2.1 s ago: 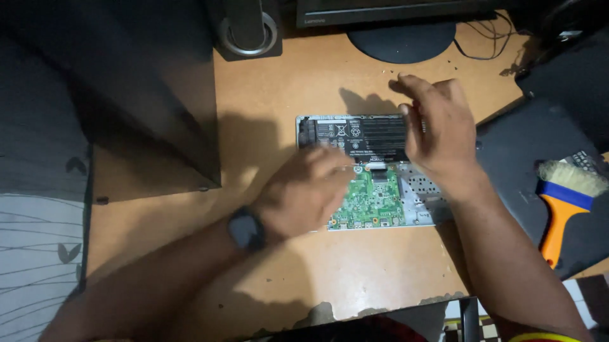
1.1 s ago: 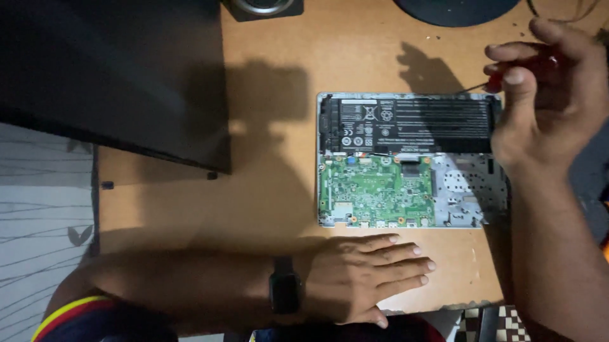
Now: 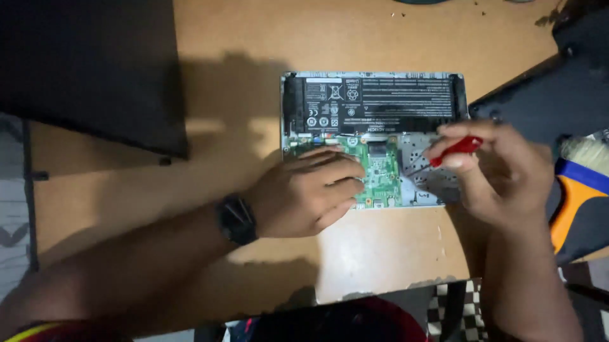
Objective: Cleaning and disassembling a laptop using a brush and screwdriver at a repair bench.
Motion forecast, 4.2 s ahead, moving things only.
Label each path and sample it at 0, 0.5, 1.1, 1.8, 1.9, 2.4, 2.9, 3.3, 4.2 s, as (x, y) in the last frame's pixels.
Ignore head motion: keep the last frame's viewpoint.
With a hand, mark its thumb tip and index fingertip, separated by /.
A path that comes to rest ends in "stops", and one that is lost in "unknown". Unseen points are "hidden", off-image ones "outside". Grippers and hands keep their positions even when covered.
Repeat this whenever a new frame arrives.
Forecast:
small red-handled screwdriver: (449, 153) (437, 163) (435, 170) (431, 183) (439, 179) (437, 176) (433, 173) (439, 168) (433, 167)
left hand: (357, 198)/(357, 197) (355, 205)/(361, 194) (354, 201)/(363, 190) (408, 182)/(402, 186) (410, 177)/(402, 184) (409, 185)/(394, 186) (411, 179)/(404, 181) (409, 180)/(408, 187) (413, 183)/(403, 178)
right hand: (447, 162)/(443, 138) (426, 170)/(431, 149) (414, 192)/(427, 162) (408, 192)/(419, 173) (415, 188)/(421, 171) (423, 199)/(433, 167) (442, 186)/(432, 152) (449, 180)/(440, 157) (433, 183)/(441, 151)

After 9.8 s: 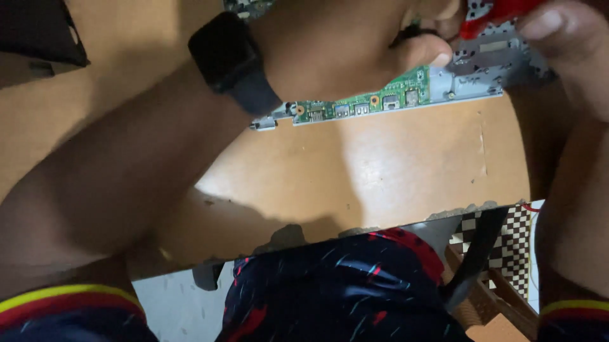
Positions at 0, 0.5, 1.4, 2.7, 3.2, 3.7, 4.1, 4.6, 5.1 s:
small red-handled screwdriver: (495, 13) (524, 7) outside outside outside (476, 60) (442, 51) (438, 63) (432, 68)
left hand: (444, 52)/(416, 44) (446, 47)/(405, 41) (430, 22)/(410, 39) (166, 47)/(191, 34) (290, 46)/(325, 9) (412, 94)/(402, 97) (392, 74)/(396, 84) (396, 88)/(371, 97) (392, 88)/(387, 94)
right hand: (518, 21)/outside (507, 35)/outside outside outside outside (439, 80)/(463, 28) (455, 56)/(470, 10) (419, 75)/(448, 40) (399, 86)/(433, 55)

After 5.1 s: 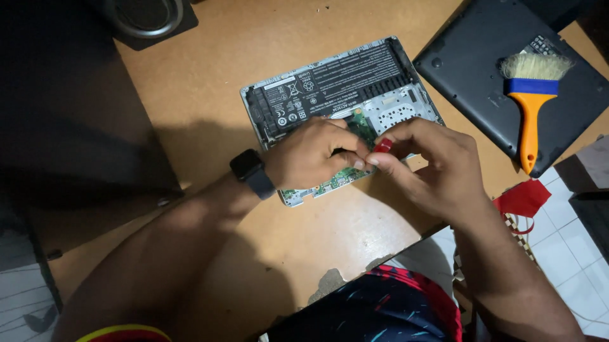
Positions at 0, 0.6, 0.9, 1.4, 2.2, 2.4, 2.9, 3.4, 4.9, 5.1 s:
small red-handled screwdriver: (381, 148) (383, 159) (391, 157) (379, 163) (369, 166) (379, 162) (391, 154) (432, 147) (401, 126) (402, 126)
left hand: (366, 162)/(364, 166) (364, 167)/(371, 168) (365, 168)/(361, 169) (369, 170)/(370, 164) (372, 178)/(356, 168) (369, 170)/(359, 169) (360, 167)/(356, 167) (246, 139)/(252, 149) (374, 136)/(384, 136) (375, 134)/(384, 136)
right hand: (369, 159)/(379, 143) (369, 170)/(369, 160) (373, 169)/(366, 141) (377, 162)/(370, 145) (378, 161)/(368, 151) (380, 177)/(365, 145) (390, 159)/(388, 138) (441, 148)/(446, 135) (396, 122)/(401, 109) (397, 121)/(401, 106)

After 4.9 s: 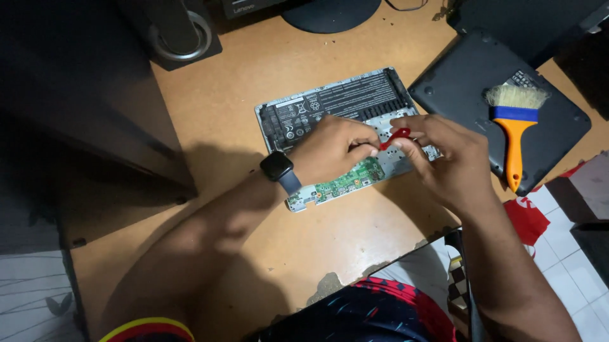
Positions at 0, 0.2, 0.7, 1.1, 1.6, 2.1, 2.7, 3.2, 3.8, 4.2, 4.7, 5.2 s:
small red-handled screwdriver: (394, 138) (394, 137) (395, 134) (394, 132) (387, 141) (389, 133) (394, 134) (391, 135) (397, 135) (448, 132) (424, 151) (422, 144)
left hand: (372, 148)/(380, 148) (372, 146)/(380, 148) (372, 143)/(382, 144) (374, 145)/(383, 143) (381, 152)/(372, 148) (378, 148)/(374, 149) (374, 149)/(377, 146) (376, 146)/(382, 144) (364, 151)/(361, 155) (325, 126)/(318, 139) (233, 160)/(247, 166) (350, 145)/(360, 136)
right hand: (390, 134)/(394, 123) (391, 133)/(394, 120) (392, 131)/(394, 116) (387, 133)/(398, 119) (383, 136)/(382, 125) (389, 131)/(381, 116) (389, 133)/(385, 120) (389, 132)/(380, 118) (396, 138)/(393, 124) (461, 132)/(476, 115) (436, 148)/(445, 130) (428, 140)/(435, 125)

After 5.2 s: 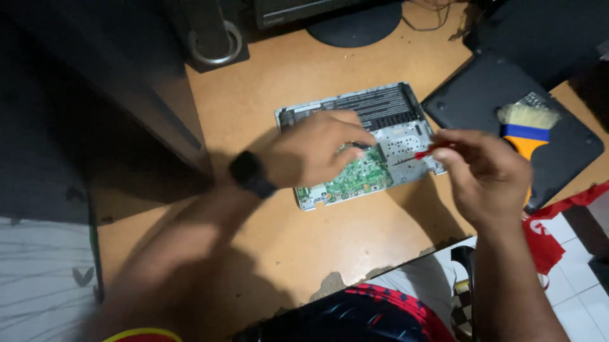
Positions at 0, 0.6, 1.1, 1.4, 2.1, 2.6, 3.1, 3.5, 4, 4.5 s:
small red-handled screwdriver: (428, 152) (393, 114) (394, 113) (395, 111) (395, 117) (389, 123) (389, 121) (390, 117) stops
left hand: (360, 148)/(370, 141) (379, 131)/(384, 132) (383, 131)/(380, 134) (385, 129)/(381, 132) (382, 130)/(381, 136) (374, 130)/(377, 137) (376, 130)/(378, 137) (377, 128)/(380, 133) stops
right hand: (435, 148)/(441, 135) (389, 113)/(395, 92) (391, 114)/(399, 96) (392, 114)/(401, 95) (390, 121)/(407, 106) (389, 120)/(386, 109) (394, 114)/(391, 101) (395, 113)/(394, 100) (389, 117)/(394, 97) (395, 119)/(404, 94)

